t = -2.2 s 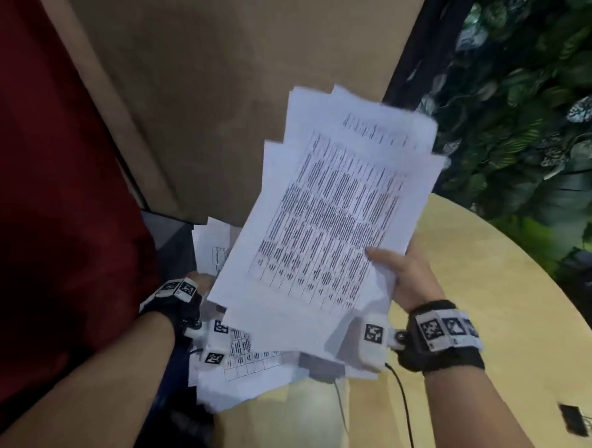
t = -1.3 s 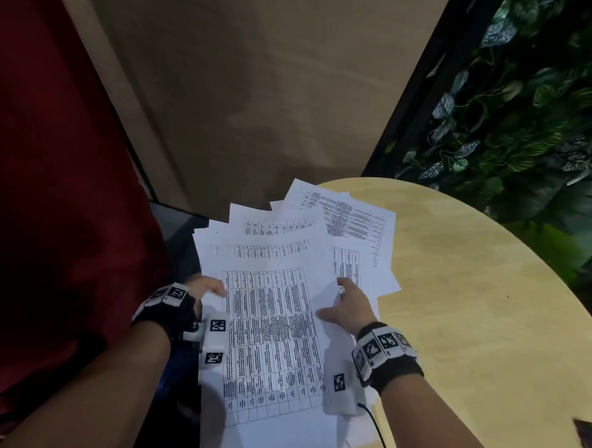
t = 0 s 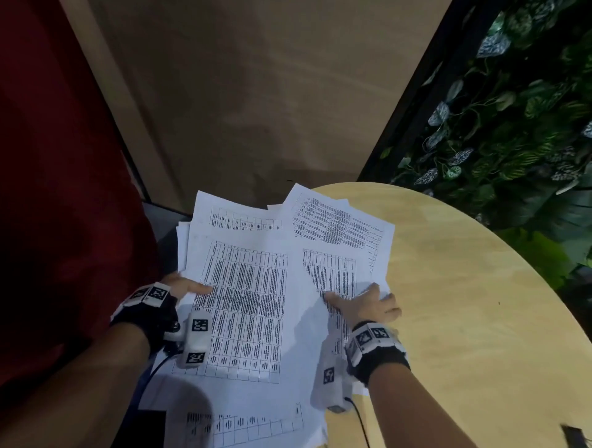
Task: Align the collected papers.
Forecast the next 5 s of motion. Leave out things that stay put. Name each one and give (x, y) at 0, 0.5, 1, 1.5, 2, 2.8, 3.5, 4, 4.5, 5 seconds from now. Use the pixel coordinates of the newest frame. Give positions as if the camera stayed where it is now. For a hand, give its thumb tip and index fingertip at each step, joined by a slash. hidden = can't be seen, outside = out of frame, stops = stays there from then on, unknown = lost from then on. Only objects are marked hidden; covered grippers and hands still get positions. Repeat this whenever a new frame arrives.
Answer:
stack of printed papers: (242, 309) (243, 309) (245, 296) (240, 297) (248, 303) (288, 321) (364, 289) (498, 311) (511, 275) (480, 319)
loose printed sheets: (340, 259) (341, 282) (323, 247) (319, 259) (321, 263) hidden hidden hidden hidden hidden
left hand: (218, 294)/(187, 283) (210, 292)/(193, 288) (223, 272)/(196, 269) (214, 278)/(181, 265) (225, 284)/(192, 274) (226, 263)/(221, 277) (314, 259)/(307, 235) (435, 316)/(434, 293) (447, 280)/(426, 258) (404, 301)/(380, 286)
right hand: (328, 294)/(376, 289) (369, 299)/(391, 281) (328, 241)/(334, 235) (348, 257)/(365, 247) (343, 269)/(361, 263) (339, 311)/(349, 302) (415, 297)/(416, 281) (483, 353)/(494, 367) (531, 319)/(543, 326) outside

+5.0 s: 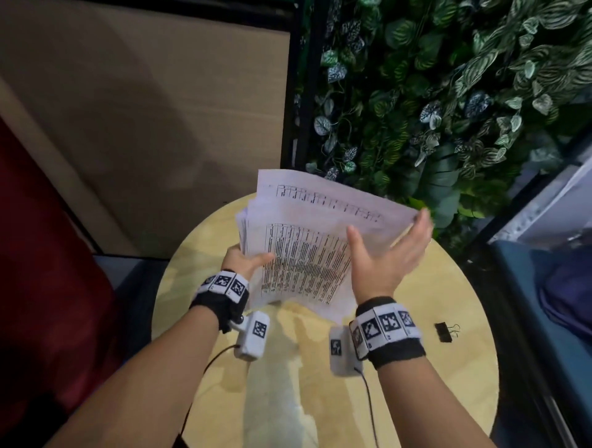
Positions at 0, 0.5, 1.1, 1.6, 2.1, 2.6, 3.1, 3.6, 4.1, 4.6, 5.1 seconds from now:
stack of printed papers: (310, 245) (303, 247) (301, 236) (303, 248) (318, 211) (320, 244) (318, 270) (314, 275) (314, 276) (312, 279) (320, 281)
left hand: (274, 251)/(264, 249) (268, 261)/(267, 251) (265, 225)/(260, 226) (267, 222)/(218, 160) (268, 187)/(256, 181) (278, 237)/(265, 228) (271, 263)/(263, 251) (263, 275)/(261, 258) (273, 280)/(265, 252) (278, 275)/(270, 258) (277, 274)/(269, 255)
right hand: (348, 223)/(413, 207) (267, 260)/(271, 209) (335, 223)/(336, 226) (337, 236)/(334, 230) (394, 206)/(425, 197) (364, 251)/(369, 242) (380, 251)/(388, 253) (399, 234)/(398, 250) (394, 244)/(394, 248) (383, 249)/(392, 251) (369, 267)/(407, 249)

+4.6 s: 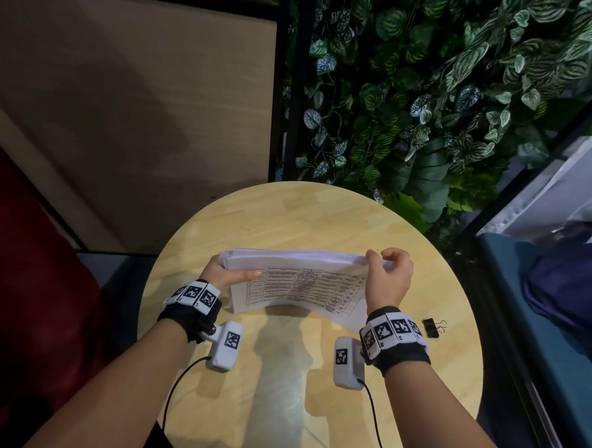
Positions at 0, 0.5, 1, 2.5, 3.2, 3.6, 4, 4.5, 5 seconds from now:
stack of printed papers: (301, 282) (309, 283) (313, 264) (309, 272) (306, 270) (310, 252) (324, 239) (298, 286) (301, 283)
left hand: (265, 280)/(257, 260) (265, 276)/(257, 257) (269, 254)/(250, 235) (274, 269)/(266, 252) (272, 266)/(257, 257) (296, 220)/(301, 212) (276, 232)/(273, 212) (266, 284)/(251, 274) (256, 283)/(248, 273)
right hand: (372, 250)/(381, 252) (357, 269)/(396, 249) (365, 265)/(373, 248) (347, 261)/(354, 250) (347, 260)/(353, 246) (333, 215)/(333, 210) (382, 221)/(380, 215) (337, 296)/(343, 290) (343, 283)/(350, 278)

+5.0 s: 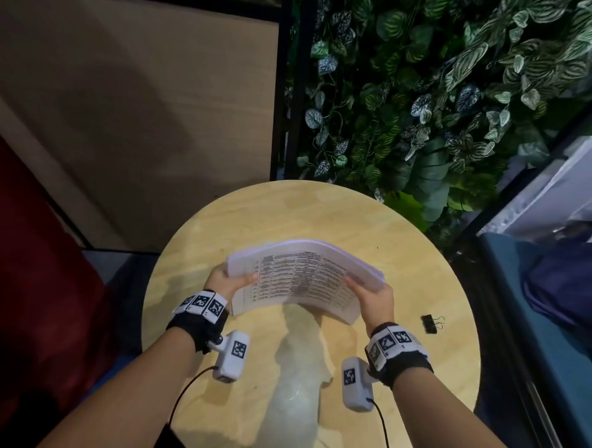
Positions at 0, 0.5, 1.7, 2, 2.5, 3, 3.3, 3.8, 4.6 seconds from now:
stack of printed papers: (301, 277) (321, 251) (306, 273) (300, 270) (317, 224) (304, 256) (304, 260) (302, 264) (306, 258)
left hand: (257, 277)/(249, 267) (323, 219)/(325, 202) (278, 252)/(268, 222) (279, 245)/(270, 242) (291, 203)/(282, 197) (281, 233)/(275, 230) (281, 237)/(273, 236) (283, 247)/(275, 239) (291, 240)/(281, 234)
right hand: (342, 277)/(348, 273) (328, 201)/(328, 192) (367, 236)/(367, 227) (342, 248)/(350, 243) (351, 223)/(354, 208) (335, 247)/(333, 245) (331, 243)/(340, 229) (367, 225)/(354, 224) (347, 233)/(347, 226)

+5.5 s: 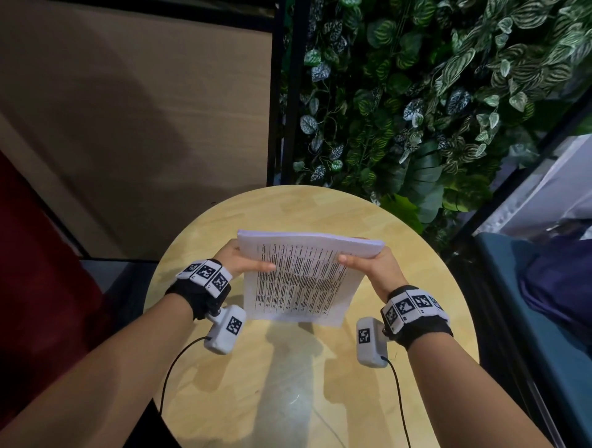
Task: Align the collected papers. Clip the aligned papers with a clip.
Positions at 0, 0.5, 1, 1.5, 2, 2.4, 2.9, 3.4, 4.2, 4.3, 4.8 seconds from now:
stack of printed papers: (302, 277) (303, 273) (307, 269) (309, 268) (314, 255) (313, 283) (310, 270) (309, 246) (323, 273) (328, 268) (342, 258)
left hand: (285, 269)/(278, 248) (282, 249)/(275, 241) (283, 259)/(275, 251) (299, 241)/(306, 217) (267, 237)/(264, 233) (264, 286)/(257, 275) (281, 238)/(284, 235) (278, 221)/(270, 214) (296, 257)/(288, 254) (306, 252)/(298, 250) (320, 245)/(312, 245)
right hand: (340, 260)/(340, 245) (334, 257)/(345, 228) (337, 263)/(341, 252) (312, 233)/(310, 236) (352, 247)/(356, 243) (348, 295)/(353, 284) (316, 242)/(317, 213) (343, 232)/(345, 219) (360, 285)/(362, 263) (396, 292)/(406, 273) (427, 317)/(429, 323)

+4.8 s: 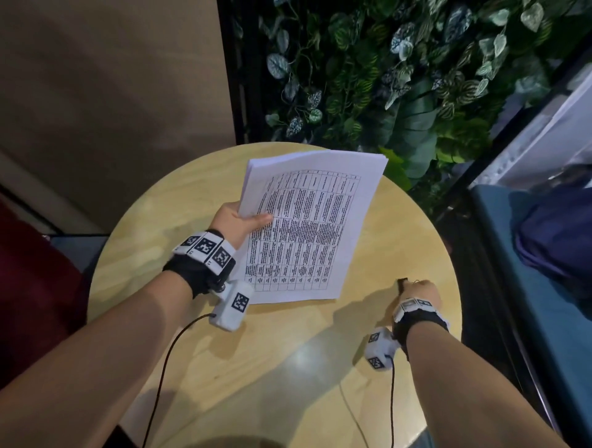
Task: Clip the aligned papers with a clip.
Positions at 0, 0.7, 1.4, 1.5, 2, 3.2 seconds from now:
stack of printed papers: (303, 229) (239, 205) (228, 217) (233, 223) (225, 226) (278, 267)
black binder clip: (404, 285) (299, 67) (102, 31) (121, 44) (167, 108) (272, 208)
left hand: (275, 215)/(268, 215) (203, 184)/(196, 176) (187, 189)/(177, 189) (189, 195)/(176, 197) (186, 190)/(172, 204) (231, 258)/(230, 248)
right hand: (408, 284)/(411, 290) (344, 79)/(364, 46) (261, 92)/(248, 10) (267, 96)/(255, 43) (275, 114)/(283, 103) (327, 251)/(328, 259)

